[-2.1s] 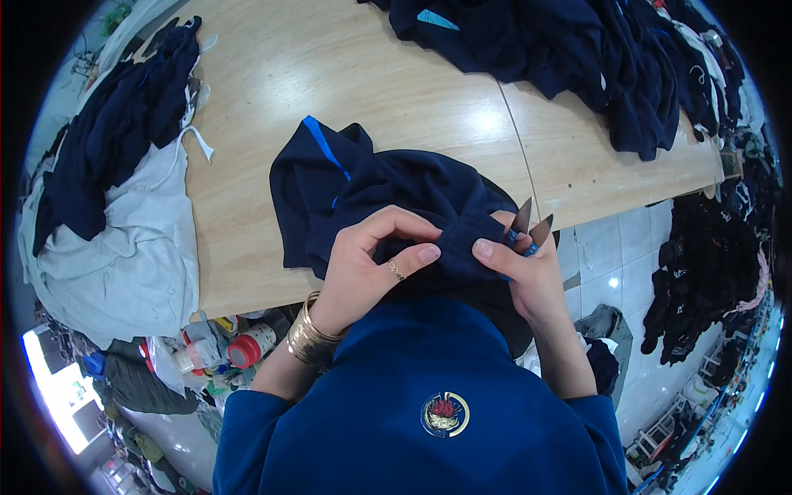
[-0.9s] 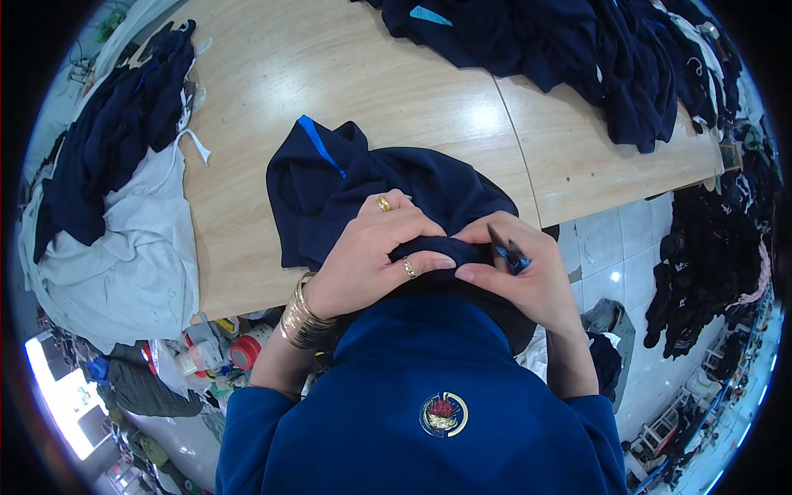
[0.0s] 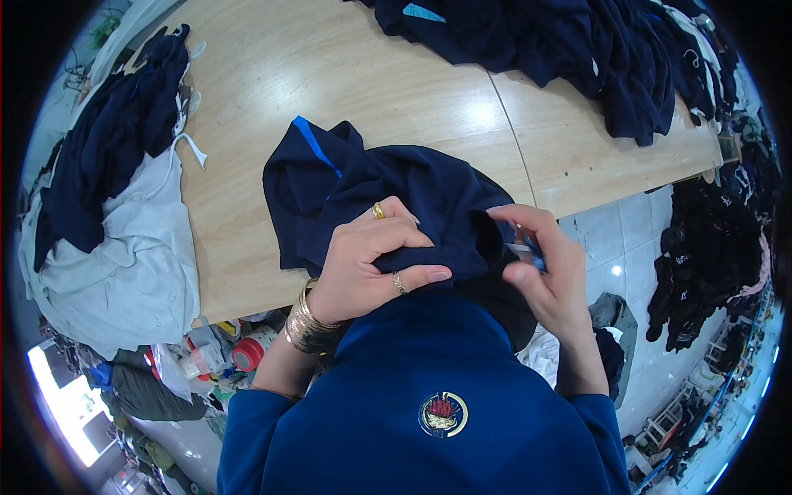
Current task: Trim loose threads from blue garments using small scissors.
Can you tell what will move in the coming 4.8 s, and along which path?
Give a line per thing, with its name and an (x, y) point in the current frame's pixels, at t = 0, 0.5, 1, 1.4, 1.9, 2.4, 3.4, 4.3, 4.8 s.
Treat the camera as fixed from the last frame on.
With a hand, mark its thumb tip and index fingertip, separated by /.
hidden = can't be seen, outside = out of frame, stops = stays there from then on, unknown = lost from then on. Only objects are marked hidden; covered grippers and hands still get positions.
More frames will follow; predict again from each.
small blue-handled thread scissors: (525, 251) (499, 263) (495, 262) (496, 260) (496, 260) (496, 260) (492, 257) (497, 254) (496, 252)
right hand: (494, 261)/(499, 220) (474, 287)/(499, 256) (466, 286)/(496, 251) (470, 279)/(500, 250) (468, 278)/(500, 249) (470, 280)/(501, 251) (466, 277)/(497, 249) (469, 273)/(499, 246) (471, 271)/(499, 247)

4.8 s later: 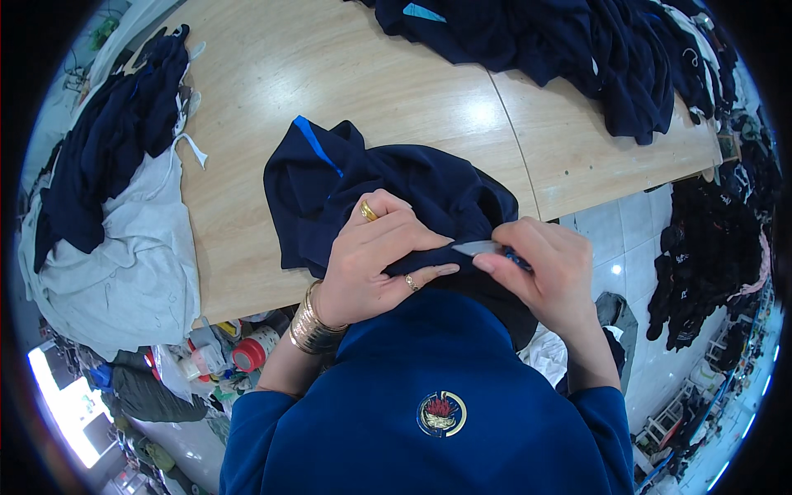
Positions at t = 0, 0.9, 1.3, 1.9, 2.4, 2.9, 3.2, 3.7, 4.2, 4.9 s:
small blue-handled thread scissors: (499, 250) (498, 255) (502, 248) (498, 254) (496, 255) (501, 251) (494, 252) (505, 230) (527, 228) (532, 216)
left hand: (446, 271)/(444, 245) (447, 273)/(440, 248) (448, 269)/(439, 245) (447, 269)/(442, 243) (448, 270)/(444, 247) (449, 273)/(445, 248) (449, 264)/(449, 238) (420, 254)/(434, 231) (423, 242)/(428, 244) (437, 229)/(448, 229)
right hand: (474, 270)/(502, 246) (475, 270)/(502, 247) (475, 260)/(505, 245) (469, 271)/(501, 250) (472, 271)/(503, 250) (473, 269)/(503, 243) (468, 237)/(487, 211) (473, 232)/(478, 216) (484, 241)/(472, 233) (494, 214)/(503, 186)

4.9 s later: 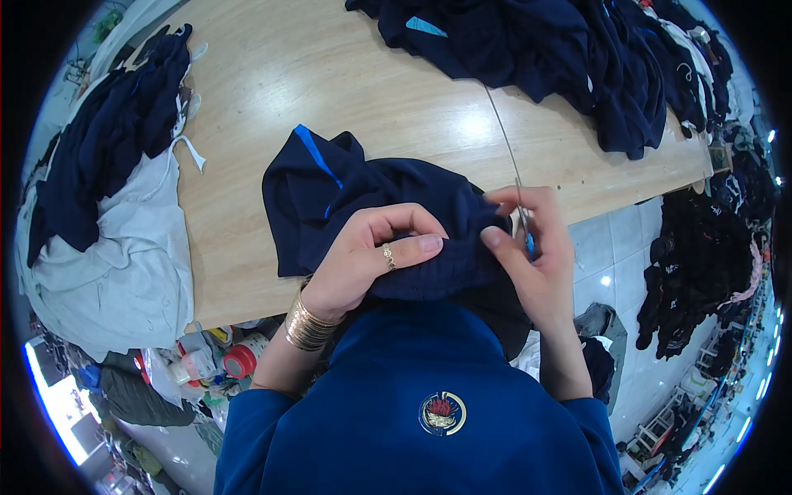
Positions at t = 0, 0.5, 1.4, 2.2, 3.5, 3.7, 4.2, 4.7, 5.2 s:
small blue-handled thread scissors: (526, 230) (512, 251) (516, 273) (499, 270) (504, 244) (509, 253) (523, 243) (526, 257) (512, 284)
left hand: (436, 242)/(446, 242) (429, 232)/(439, 236) (438, 233)/(445, 234) (444, 235)/(447, 238) (437, 231)/(449, 237) (438, 227)/(450, 238) (443, 240)/(456, 243) (443, 227)/(452, 236) (451, 244)/(456, 242)
right hand: (490, 228)/(500, 202) (477, 266)/(499, 222) (467, 260)/(481, 242) (486, 258)/(480, 238) (473, 261)/(500, 232) (471, 257)/(485, 233) (483, 251)/(480, 251) (472, 252)/(499, 234) (486, 274)/(487, 253)

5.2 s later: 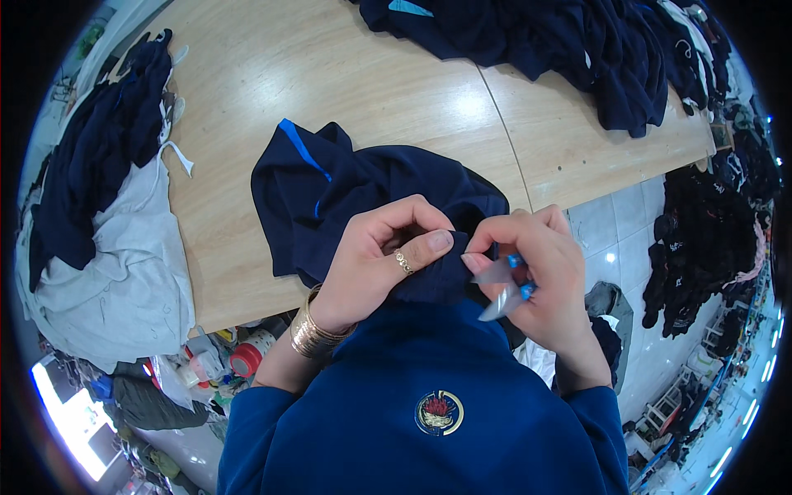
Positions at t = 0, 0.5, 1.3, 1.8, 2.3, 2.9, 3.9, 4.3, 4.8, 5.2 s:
small blue-handled thread scissors: (512, 281) (539, 261) (500, 252) (500, 250) (513, 246) (515, 256) (535, 258) (516, 276) (535, 260) (517, 264)
left hand: (445, 240)/(451, 237) (443, 236)/(453, 236) (435, 231)/(446, 231) (436, 232)/(445, 234) (437, 233)/(449, 234) (444, 247)/(451, 241) (415, 224)/(421, 222) (439, 247)/(435, 198) (440, 249)/(436, 185) (448, 250)/(443, 182)
right hand: (484, 269)/(484, 249) (480, 259)/(497, 232) (466, 268)/(497, 240) (470, 265)/(501, 239) (479, 258)/(507, 238) (465, 264)/(473, 223) (481, 255)/(490, 242) (462, 263)/(469, 247) (487, 260)/(500, 245) (482, 285)/(509, 248)

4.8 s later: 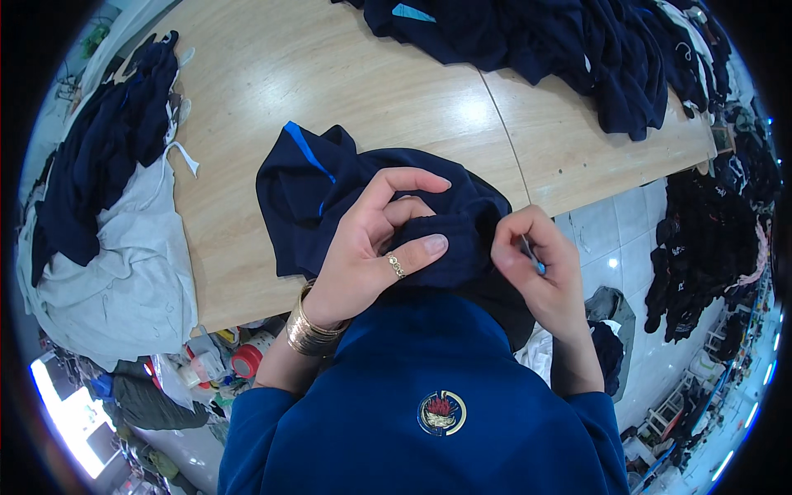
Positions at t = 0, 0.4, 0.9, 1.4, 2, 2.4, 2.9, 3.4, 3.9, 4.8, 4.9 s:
navy garment with bright blue stripe: (371, 197) (371, 197) (369, 199) (370, 200) (371, 198) (369, 200) (341, 202) (331, 222) (317, 219) (357, 205) (356, 207)
small blue-handled thread scissors: (533, 257) (516, 262) (507, 266) (507, 268) (514, 262) (516, 261) (501, 244) (539, 182) (473, 214) (500, 262) (496, 268)
left hand: (440, 247)/(436, 185) (447, 247)/(443, 182) (450, 252)/(449, 184) (451, 258)/(454, 186) (451, 247)/(450, 180) (445, 237)/(444, 176) (432, 249)/(429, 181) (440, 286)/(441, 250) (404, 259)/(417, 229) (416, 272)/(423, 248) (417, 276)/(421, 254)
right hand: (486, 257)/(499, 243) (481, 283)/(507, 246) (482, 279)/(509, 252) (483, 287)/(509, 253) (487, 275)/(517, 251) (489, 277)/(515, 249) (450, 273)/(457, 243) (503, 206)/(502, 178) (441, 235)/(440, 210) (471, 290)/(482, 243) (467, 294)/(482, 253)

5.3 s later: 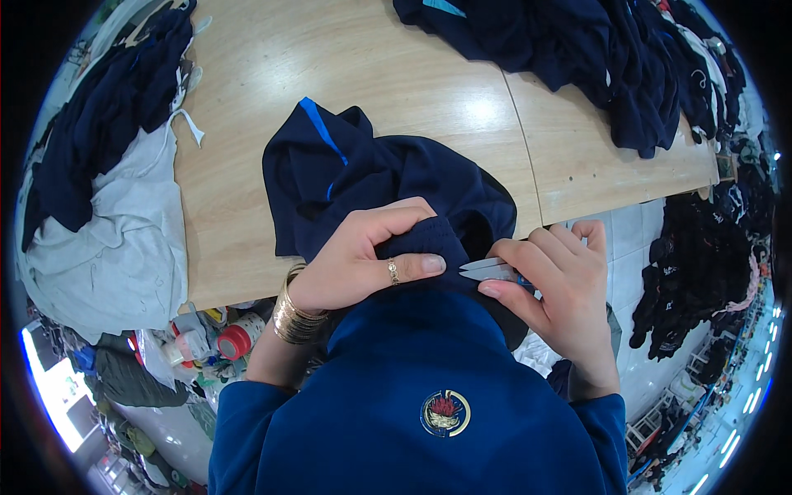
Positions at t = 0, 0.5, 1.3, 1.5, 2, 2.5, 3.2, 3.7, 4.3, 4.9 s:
navy garment with bright blue stripe: (377, 189) (380, 190) (384, 190) (385, 189) (387, 187) (386, 187) (394, 186) (368, 183) (377, 181) (376, 180)
small blue-handled thread scissors: (509, 271) (507, 274) (508, 270) (522, 259) (509, 267) (512, 262) (528, 227) (461, 303) (508, 212) (503, 227)
left hand: (442, 269)/(439, 253) (440, 273)/(438, 256) (445, 273)/(446, 252) (444, 272)/(444, 251) (446, 274)/(452, 247) (442, 273)/(453, 248) (371, 183)/(394, 161) (380, 189)/(357, 177) (385, 188)/(359, 169) (430, 215)/(436, 196)
right hand: (483, 290)/(508, 258) (483, 297)/(510, 262) (485, 291)/(512, 259) (494, 275)/(519, 250) (480, 281)/(501, 259) (485, 277)/(505, 253) (488, 207)/(507, 181) (440, 258)/(436, 255) (452, 209)/(460, 205) (465, 225)/(478, 199)

